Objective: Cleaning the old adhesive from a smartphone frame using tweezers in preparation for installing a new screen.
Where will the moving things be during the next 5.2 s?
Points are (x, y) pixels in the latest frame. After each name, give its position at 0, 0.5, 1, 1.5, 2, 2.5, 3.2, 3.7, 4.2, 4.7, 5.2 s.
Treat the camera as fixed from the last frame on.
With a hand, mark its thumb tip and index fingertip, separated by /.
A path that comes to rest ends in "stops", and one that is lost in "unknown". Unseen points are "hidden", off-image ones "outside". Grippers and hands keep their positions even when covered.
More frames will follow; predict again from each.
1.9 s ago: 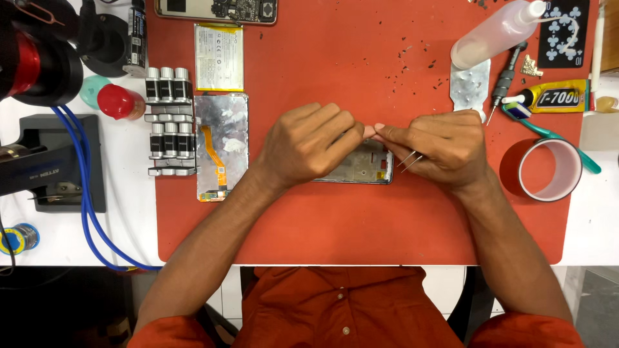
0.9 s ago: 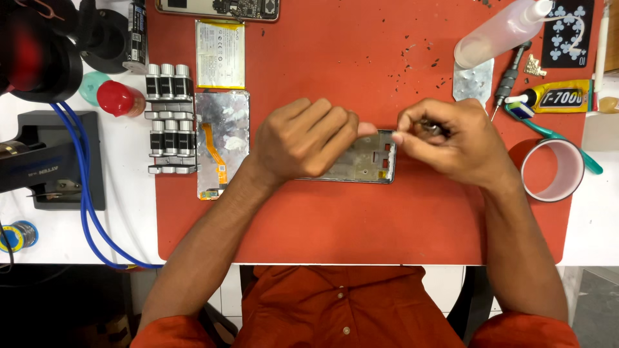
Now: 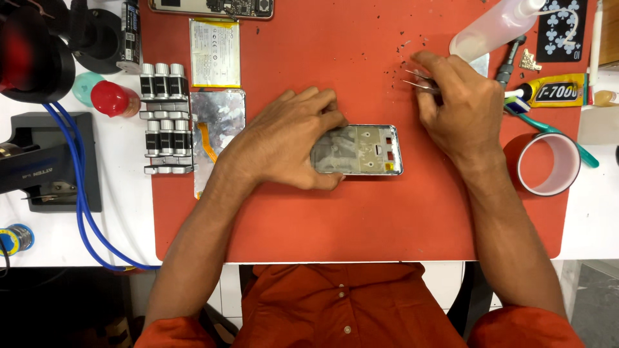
metal tweezers: (432, 87) (413, 96) (401, 125) (399, 127) (397, 128) (393, 128) (395, 130) (396, 128) (398, 128) (395, 122) (394, 124)
left hand: (336, 182)/(337, 134) (343, 171)/(342, 133) (339, 180)/(336, 133) (332, 188)/(331, 131) (335, 187)/(333, 132) stops
right hand: (431, 77)/(418, 56) (397, 107)/(394, 69) (401, 128)/(396, 122) (393, 126)/(389, 121) (390, 127)/(393, 127) (386, 125)/(387, 127) (386, 128)/(387, 127) (386, 129)/(385, 124) (389, 129)/(391, 126) (385, 124)/(385, 112) (391, 122)/(388, 120)

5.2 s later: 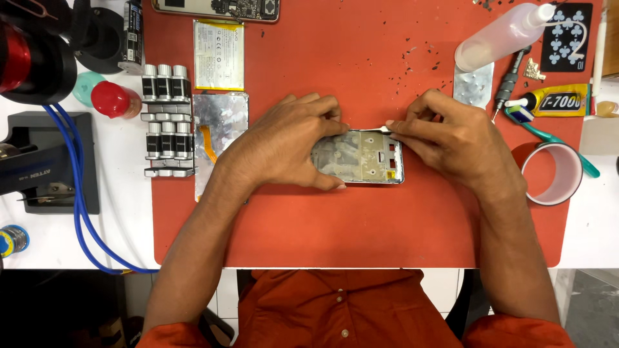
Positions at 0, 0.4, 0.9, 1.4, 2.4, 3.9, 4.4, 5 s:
left hand: (341, 190)/(345, 132) (342, 190)/(346, 132) (340, 200)/(353, 120) (349, 118)/(360, 128) (368, 166)/(345, 121) (343, 194)/(360, 94) (341, 193)/(359, 100) (334, 186)/(367, 103)
right hand: (396, 129)/(393, 127) (396, 131)/(393, 130) (399, 124)/(397, 122) (395, 130)/(390, 123) (401, 132)/(405, 132) (383, 132)/(383, 130) (394, 131)/(391, 130) (385, 131)/(382, 131)

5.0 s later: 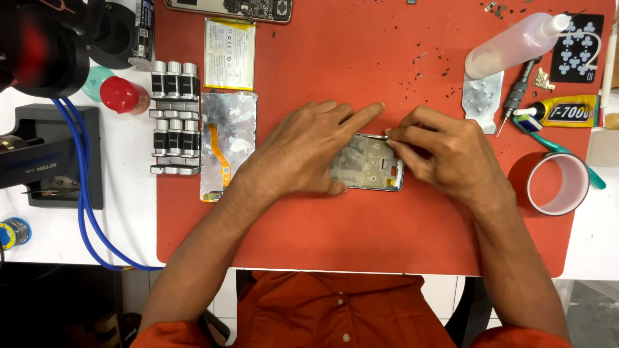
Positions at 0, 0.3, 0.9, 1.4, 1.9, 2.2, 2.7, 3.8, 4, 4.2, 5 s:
smartphone frame: (351, 161) (351, 162) (352, 163) (353, 163) (355, 160) (360, 156) (360, 157) (354, 160) (354, 159) (357, 159) (364, 158)
metal tweezers: (398, 140) (394, 140) (392, 140) (396, 142) (406, 137) (423, 132) (421, 133) (382, 137) (386, 137) (388, 137) (403, 137)
left hand: (341, 189)/(377, 107) (342, 191)/(383, 98) (343, 194)/(380, 100) (343, 195)/(374, 109) (322, 192)/(320, 139) (327, 187)/(321, 142) (328, 187)/(324, 134) (326, 192)/(318, 142) (322, 190)/(317, 140) (327, 192)/(321, 140) (321, 188)/(325, 132)
right hand: (394, 136)/(390, 136) (391, 133)/(387, 134) (394, 135)/(389, 137) (393, 136)/(389, 137) (401, 134)/(403, 134) (416, 127)/(417, 129) (414, 127)/(416, 132) (371, 133)/(373, 133) (379, 133)/(384, 136) (385, 130)/(383, 129) (398, 131)/(400, 130)

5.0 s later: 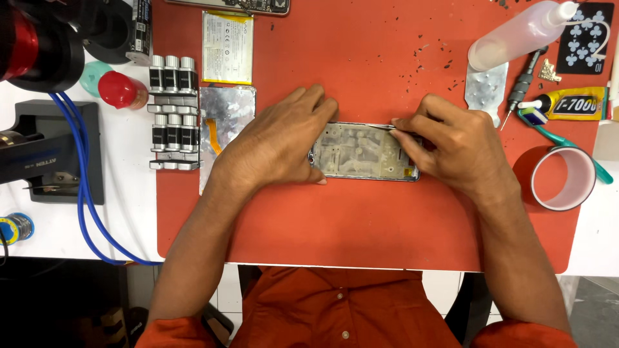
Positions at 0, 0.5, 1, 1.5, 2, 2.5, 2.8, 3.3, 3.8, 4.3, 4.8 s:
metal tweezers: (404, 130) (394, 130) (403, 129) (390, 131) (388, 130) (385, 130) (401, 127) (402, 127) (397, 127) (395, 128) (402, 126)
left hand: (321, 183)/(325, 126) (319, 185)/(323, 132) (320, 186)/(321, 132) (320, 185)/(322, 132) (316, 186)/(327, 126) (315, 187)/(325, 125) (318, 187)/(326, 126) (316, 186)/(328, 125) (316, 184)/(327, 126) (317, 183)/(330, 126) (349, 164)/(327, 121)
right hand: (399, 125)/(401, 123) (388, 126)/(388, 123) (398, 124)/(401, 128) (385, 126)/(386, 125) (380, 129)/(383, 132) (377, 125)/(380, 132) (384, 119)/(378, 129) (387, 120)/(374, 128) (384, 121)/(372, 129) (383, 128)/(370, 133) (405, 125)/(388, 113)

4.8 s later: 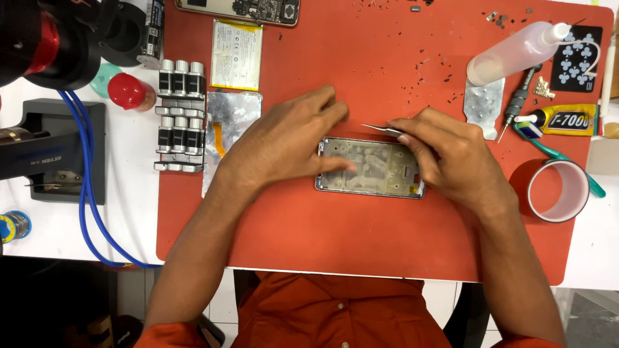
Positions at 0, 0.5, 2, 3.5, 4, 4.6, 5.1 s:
metal tweezers: (403, 134) (429, 131) (426, 148) (403, 144) (399, 145) (408, 146) (405, 148)
left hand: (352, 170)/(331, 128) (359, 109)/(367, 121) (379, 134)/(379, 140) (347, 195)/(346, 146) (346, 196)/(346, 146) (347, 194)/(347, 142) (343, 197)/(349, 136)
right hand: (406, 134)/(390, 122) (432, 127)/(415, 119) (409, 150)/(407, 141) (396, 137)/(404, 144) (391, 138)/(395, 145) (403, 145)/(398, 143) (396, 145)/(394, 145)

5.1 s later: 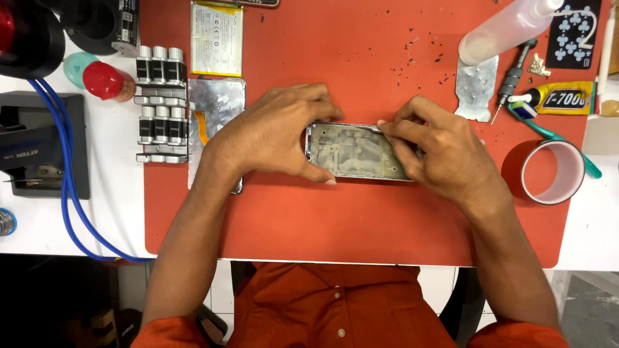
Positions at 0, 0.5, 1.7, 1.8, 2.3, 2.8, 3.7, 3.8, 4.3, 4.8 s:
left hand: (331, 184)/(338, 121) (327, 191)/(325, 125) (316, 185)/(316, 127) (315, 183)/(315, 127) (316, 187)/(315, 129) stops
right hand: (385, 129)/(383, 129) (394, 133)/(388, 129) (391, 130)/(400, 133) (393, 130)/(398, 132) (379, 130)/(379, 127) (383, 131)/(392, 135) (398, 132)/(401, 134) (382, 131)/(385, 133) stops

